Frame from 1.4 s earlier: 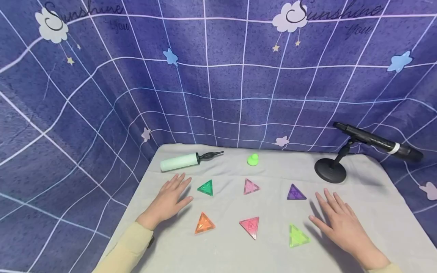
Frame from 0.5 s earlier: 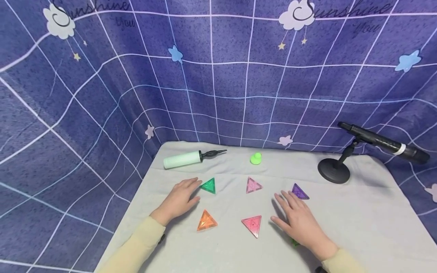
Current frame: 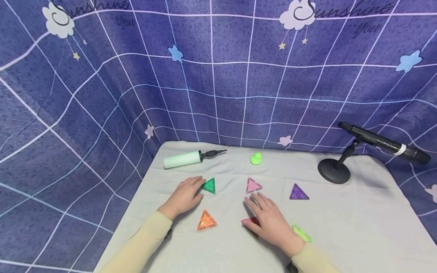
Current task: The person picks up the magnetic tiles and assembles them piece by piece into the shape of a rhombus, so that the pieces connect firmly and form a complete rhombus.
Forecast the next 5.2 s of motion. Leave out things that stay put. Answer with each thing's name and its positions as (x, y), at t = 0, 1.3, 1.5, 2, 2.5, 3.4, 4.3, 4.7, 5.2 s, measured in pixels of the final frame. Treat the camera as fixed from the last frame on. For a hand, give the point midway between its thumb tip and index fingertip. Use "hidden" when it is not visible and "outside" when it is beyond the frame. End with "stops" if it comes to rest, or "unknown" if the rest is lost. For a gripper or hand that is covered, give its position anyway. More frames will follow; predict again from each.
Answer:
dark green triangular magnetic tile: (210, 186) (210, 186) (210, 186) (208, 186) (206, 189) (205, 190) (204, 194) stops
orange triangular magnetic tile: (206, 221) (202, 225) (202, 225) (202, 225) (202, 224) (206, 211) (208, 202) stops
left hand: (200, 187) (202, 187) (203, 187) (201, 188) (196, 190) (196, 195) (198, 200) stops
right hand: (240, 210) (199, 222) (200, 223) (200, 223) (200, 223) (203, 210) (205, 201) stops

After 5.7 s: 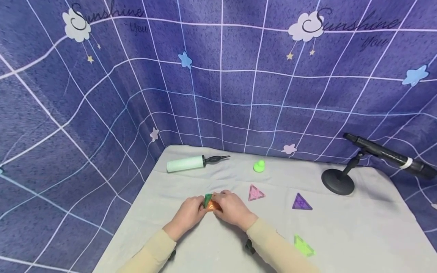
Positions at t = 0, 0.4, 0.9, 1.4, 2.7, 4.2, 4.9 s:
light pink triangular magnetic tile: (255, 193) (255, 193) (255, 193) (255, 192) (254, 193) (227, 199) (220, 198)
right hand: (208, 204) (212, 203) (235, 193) (250, 191) (253, 195) (227, 205) (219, 205)

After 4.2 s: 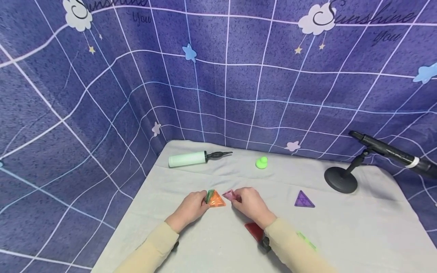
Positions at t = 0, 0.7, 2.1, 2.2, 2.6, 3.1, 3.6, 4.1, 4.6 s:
light pink triangular magnetic tile: (229, 196) (223, 195) stops
left hand: (203, 204) (203, 204) (204, 204) (203, 204) (203, 209) (232, 220) (248, 227) stops
right hand: (230, 201) (221, 202) (218, 201) (218, 201) (228, 199) (257, 196) (285, 193) (296, 198) (299, 200)

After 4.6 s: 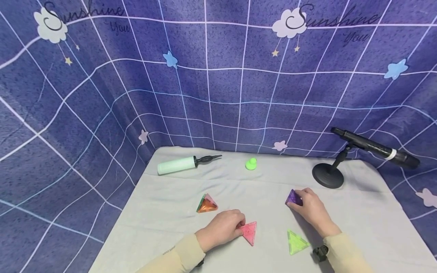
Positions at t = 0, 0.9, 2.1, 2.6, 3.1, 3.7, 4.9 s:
red triangular magnetic tile: (249, 231) (248, 230) (244, 213) (243, 204) stops
purple triangular magnetic tile: (293, 199) (292, 198) (273, 204) (262, 208) (252, 210) stops
left hand: (238, 229) (237, 229) (232, 215) (232, 209) (234, 205) (234, 207) (235, 210)
right hand: (288, 198) (287, 199) (267, 203) (256, 205) (246, 208) stops

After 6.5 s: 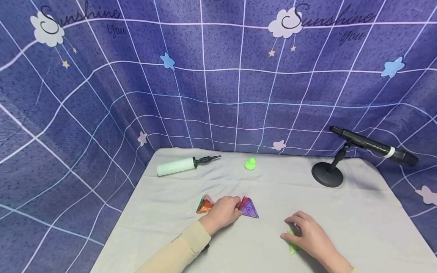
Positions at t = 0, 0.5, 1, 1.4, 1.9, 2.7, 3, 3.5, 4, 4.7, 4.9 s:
lime green triangular magnetic tile: (293, 243) (295, 240) (295, 242) (293, 239) (288, 231) (277, 216) (274, 213) (265, 207) (259, 204) (254, 203) (254, 204)
right hand: (278, 229) (284, 240) (289, 243) (286, 240) (282, 233) (276, 216) (273, 213) (266, 212) (259, 211) (249, 209) (249, 209)

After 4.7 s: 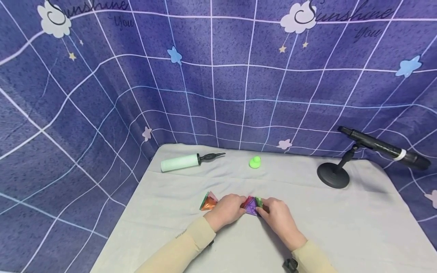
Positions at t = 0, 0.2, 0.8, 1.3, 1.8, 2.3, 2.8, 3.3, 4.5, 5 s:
dark green triangular magnetic tile: (204, 201) (204, 201) (204, 201) (204, 201) (204, 201) (204, 201) (204, 201) (203, 200) (218, 206) (229, 207)
orange triangular magnetic tile: (210, 203) (210, 203) (210, 203) (210, 203) (210, 203) (210, 203) (210, 203) (210, 204) (226, 205) (235, 205)
light pink triangular magnetic tile: (212, 196) (212, 196) (212, 196) (212, 196) (212, 196) (212, 196) (212, 196) (212, 196) (223, 198) (233, 199)
red triangular magnetic tile: (247, 201) (247, 202) (249, 203) (249, 203) (248, 204) (246, 205) (246, 205) (246, 205) (258, 200) (260, 200)
lime green triangular magnetic tile: (259, 202) (259, 203) (257, 204) (257, 203) (257, 205) (257, 205) (257, 205) (258, 206) (262, 210) (262, 210)
left hand: (240, 209) (240, 209) (240, 210) (240, 210) (238, 209) (221, 188) (201, 187) (204, 194) (213, 202) (224, 204)
right hand: (253, 207) (253, 208) (252, 207) (252, 206) (253, 207) (256, 198) (250, 197) (248, 200) (260, 206) (260, 208)

